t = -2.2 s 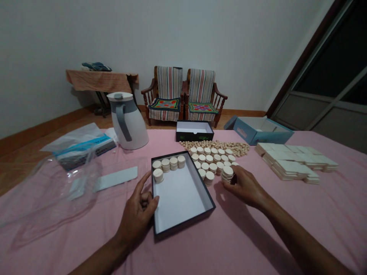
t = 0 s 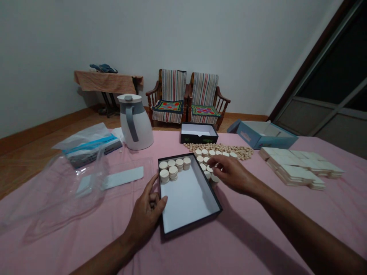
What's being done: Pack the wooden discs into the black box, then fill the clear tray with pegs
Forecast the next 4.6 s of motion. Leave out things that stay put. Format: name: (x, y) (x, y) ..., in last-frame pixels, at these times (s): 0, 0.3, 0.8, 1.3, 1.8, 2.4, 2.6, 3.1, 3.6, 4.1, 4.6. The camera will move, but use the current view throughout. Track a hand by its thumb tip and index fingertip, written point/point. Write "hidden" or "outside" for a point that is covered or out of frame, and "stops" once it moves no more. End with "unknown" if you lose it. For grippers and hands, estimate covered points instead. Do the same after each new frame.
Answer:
stack of wooden discs: (214, 179) (214, 179) (215, 180) (218, 182) (196, 171) (181, 171) stops
right hand: (215, 170)/(207, 169) (224, 183)/(221, 180) (213, 184)/(215, 181) (216, 186)/(218, 185) (197, 179)/(199, 179) (180, 181)/(182, 176) (183, 180)/(182, 174) (190, 185)/(186, 186) (190, 176)/(182, 175) (188, 175)/(179, 171) (188, 177)/(184, 172)

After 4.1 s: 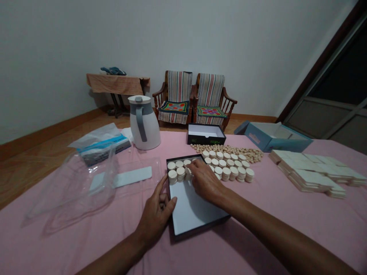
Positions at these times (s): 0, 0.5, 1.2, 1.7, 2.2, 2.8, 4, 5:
stack of wooden discs: (249, 175) (249, 175) (249, 175) (249, 175) (249, 175) (249, 175) (247, 174) (224, 171)
left hand: (176, 196)/(167, 176) (176, 196)/(167, 176) (175, 196)/(167, 176) (176, 196)/(166, 176) (176, 196)/(167, 176) (172, 196)/(162, 172) (168, 192)/(162, 174) (175, 203)/(176, 196)
right hand: (196, 176)/(187, 172) (196, 178)/(191, 172) (195, 178)/(189, 173) (186, 192)/(175, 191) (184, 189)/(174, 189) (225, 171)/(217, 169) (247, 179)/(248, 175) (225, 180)/(225, 179)

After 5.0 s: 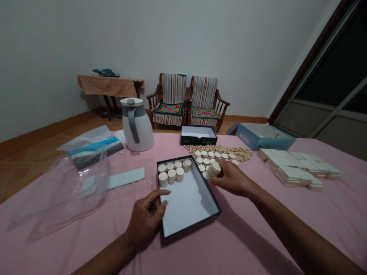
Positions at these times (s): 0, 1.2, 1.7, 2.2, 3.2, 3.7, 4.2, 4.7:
stack of wooden discs: (214, 170) (185, 184) (186, 186) (189, 178) (189, 174) stops
left hand: (166, 202)/(168, 195) (168, 206)/(171, 201) (163, 204)/(159, 212) (162, 203)/(158, 212) (191, 163)/(196, 165) (185, 162)/(193, 163) (193, 181)/(195, 175) (190, 178)/(195, 181)
right hand: (214, 178)/(214, 177) (192, 188)/(189, 182) (192, 214)/(186, 211) (190, 209)/(185, 205) (224, 169)/(218, 168) (221, 171)/(217, 173) stops

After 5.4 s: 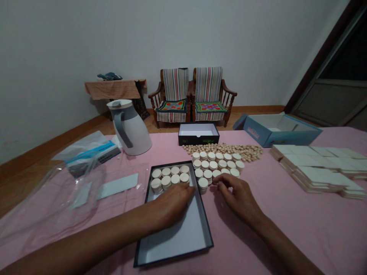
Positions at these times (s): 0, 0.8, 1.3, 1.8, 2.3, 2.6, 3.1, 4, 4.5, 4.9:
left hand: (184, 200)/(196, 196) (192, 196)/(190, 175) (189, 193)/(192, 172) (177, 195)/(186, 182) (156, 178)/(159, 169) (152, 186)/(149, 183) (151, 189)/(151, 181) stops
right hand: (221, 183)/(215, 184) (220, 185)/(214, 187) (221, 185)/(214, 186) (220, 186)/(213, 187) (219, 186)/(211, 186) (199, 191)/(192, 190) (193, 188)/(190, 187) (178, 195)/(178, 197) (167, 202)/(163, 200) (173, 202)/(166, 201)

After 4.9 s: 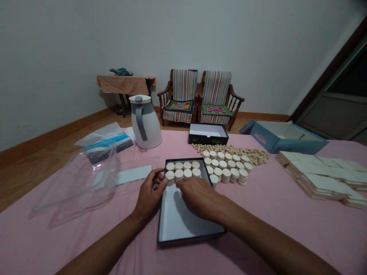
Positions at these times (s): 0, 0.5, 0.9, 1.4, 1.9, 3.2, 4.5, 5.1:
stack of wooden discs: (243, 176) (243, 176) (242, 175) (242, 175) (221, 173) (171, 194) (171, 187) (171, 187)
right hand: (187, 191)/(180, 190) (251, 177)/(248, 172) (241, 181)/(244, 176) (241, 180)/(240, 178) (220, 182)/(223, 182) (189, 210)/(176, 208) (218, 191)/(219, 189) (216, 188)/(218, 189)

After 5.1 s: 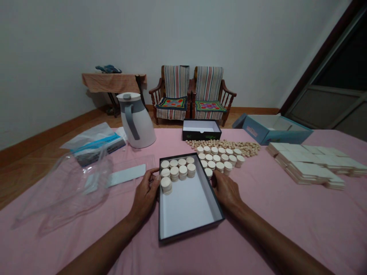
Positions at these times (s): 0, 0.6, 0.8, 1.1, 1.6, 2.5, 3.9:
stack of wooden discs: (228, 167) (228, 167) (228, 168) (227, 168) (230, 169) (180, 188) (176, 183)
right hand: (211, 182)/(212, 183) (232, 173)/(234, 169) (231, 174)/(233, 169) (228, 173)/(228, 167) (229, 174)/(228, 170) (182, 197)/(178, 189) (187, 195)/(181, 196)

